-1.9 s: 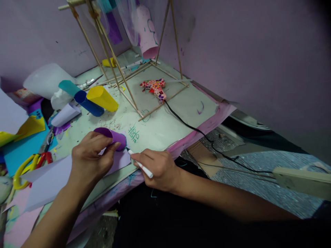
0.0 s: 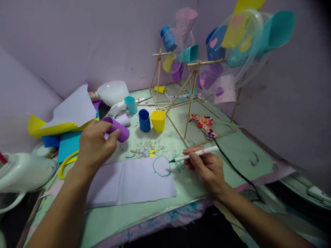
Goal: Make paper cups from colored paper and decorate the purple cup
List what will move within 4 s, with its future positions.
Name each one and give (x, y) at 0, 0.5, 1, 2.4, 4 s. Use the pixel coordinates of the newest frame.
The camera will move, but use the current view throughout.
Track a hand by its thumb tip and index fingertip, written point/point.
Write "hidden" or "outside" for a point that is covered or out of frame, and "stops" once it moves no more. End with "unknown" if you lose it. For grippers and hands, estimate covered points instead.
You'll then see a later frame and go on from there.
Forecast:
purple paper tube: (117, 130) (129, 136) (129, 137) (128, 137) (102, 135)
white marker with green tip: (194, 154) (185, 163) (185, 162) (192, 159) (187, 135)
left hand: (119, 130)/(115, 135) (130, 140)/(128, 145) (131, 141)/(130, 146) (132, 141)/(129, 146) (105, 139)/(103, 127)
right hand: (188, 155)/(183, 156) (181, 163)/(179, 170) (180, 161)/(180, 170) (186, 159)/(183, 163) (170, 165)/(168, 155)

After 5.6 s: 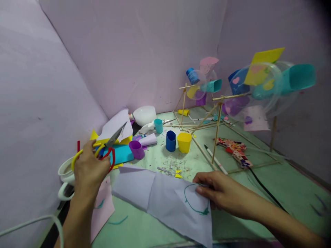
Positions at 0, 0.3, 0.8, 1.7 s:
long lavender paper sheet: (158, 196) (159, 193) (174, 203) (173, 198)
scissors with red and yellow handles: (105, 147) (133, 163) (160, 184) (157, 185)
left hand: (111, 155)/(107, 142) (134, 168)/(126, 154) (158, 190)/(150, 174) (156, 191)/(155, 171)
right hand: (197, 189)/(197, 197) (192, 173)/(188, 170) (172, 185)/(169, 174) (194, 167)/(191, 172)

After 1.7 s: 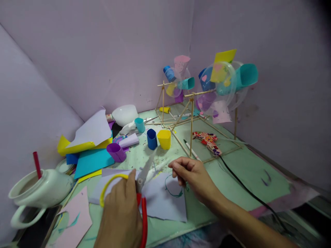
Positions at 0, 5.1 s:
long lavender paper sheet: (155, 197) (189, 127)
right hand: (171, 164)/(170, 169) (168, 139)/(170, 129)

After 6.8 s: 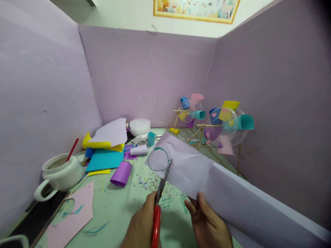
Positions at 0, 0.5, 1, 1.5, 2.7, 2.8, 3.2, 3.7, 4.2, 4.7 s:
long lavender paper sheet: (222, 188) (222, 189) (220, 191) (219, 196) (175, 199) (176, 198) (173, 190) (172, 192) (168, 194) (165, 197)
scissors with red and yellow handles: (158, 200) (157, 202) (157, 202) (158, 207) (146, 188) (147, 187) (157, 180) (154, 181) (152, 182) (149, 178)
left hand: (156, 211)/(160, 195) (155, 212)/(161, 198) (158, 216)/(160, 198) (161, 221)/(162, 197) (151, 190)/(150, 173) (153, 190)/(152, 173) (161, 185)/(158, 168) unknown
right hand: (195, 194)/(195, 193) (192, 194)/(184, 196) (191, 195)/(186, 194) (186, 198)/(183, 197) (198, 164)/(193, 161) (199, 160)/(192, 156) (171, 152)/(169, 153) (171, 156)/(172, 158) (166, 157)/(167, 160) (160, 163)/(162, 167)

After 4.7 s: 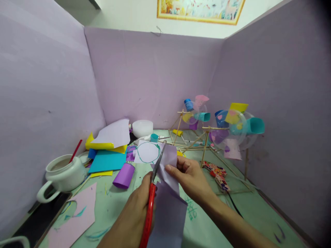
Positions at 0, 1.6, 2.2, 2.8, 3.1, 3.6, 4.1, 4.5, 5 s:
long lavender paper sheet: (170, 203) (115, 128) (113, 133) stops
scissors with red and yellow handles: (153, 182) hidden (100, 192) (99, 187) (104, 185) stops
paper cutout with green circle: hidden (140, 164) (140, 164) (145, 164) (182, 175) (189, 201) (168, 205) stops
right hand: (165, 167)/(167, 171) (129, 112)/(131, 112) (133, 139)/(129, 136) (147, 167)/(148, 166) (179, 174)/(181, 178) (188, 187)/(192, 198) (178, 197)/(173, 192) (181, 198)/(176, 193) (185, 199)/(178, 198)

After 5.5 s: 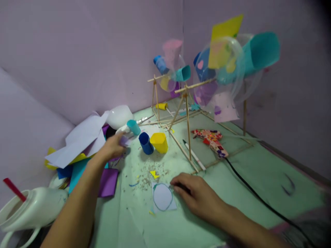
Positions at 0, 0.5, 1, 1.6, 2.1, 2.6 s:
lavender paper tube: (125, 141) (153, 194) (156, 197) stops
left hand: (124, 148)/(125, 133) (160, 199)/(148, 170) (160, 220)/(138, 172) (146, 218)/(156, 218) (150, 217)/(161, 221) (155, 221)/(163, 226)
right hand: (176, 188)/(170, 190) (178, 185)/(170, 180) (165, 212)/(155, 167) (158, 210)/(143, 193) (157, 205)/(146, 188) (155, 203)/(145, 188)

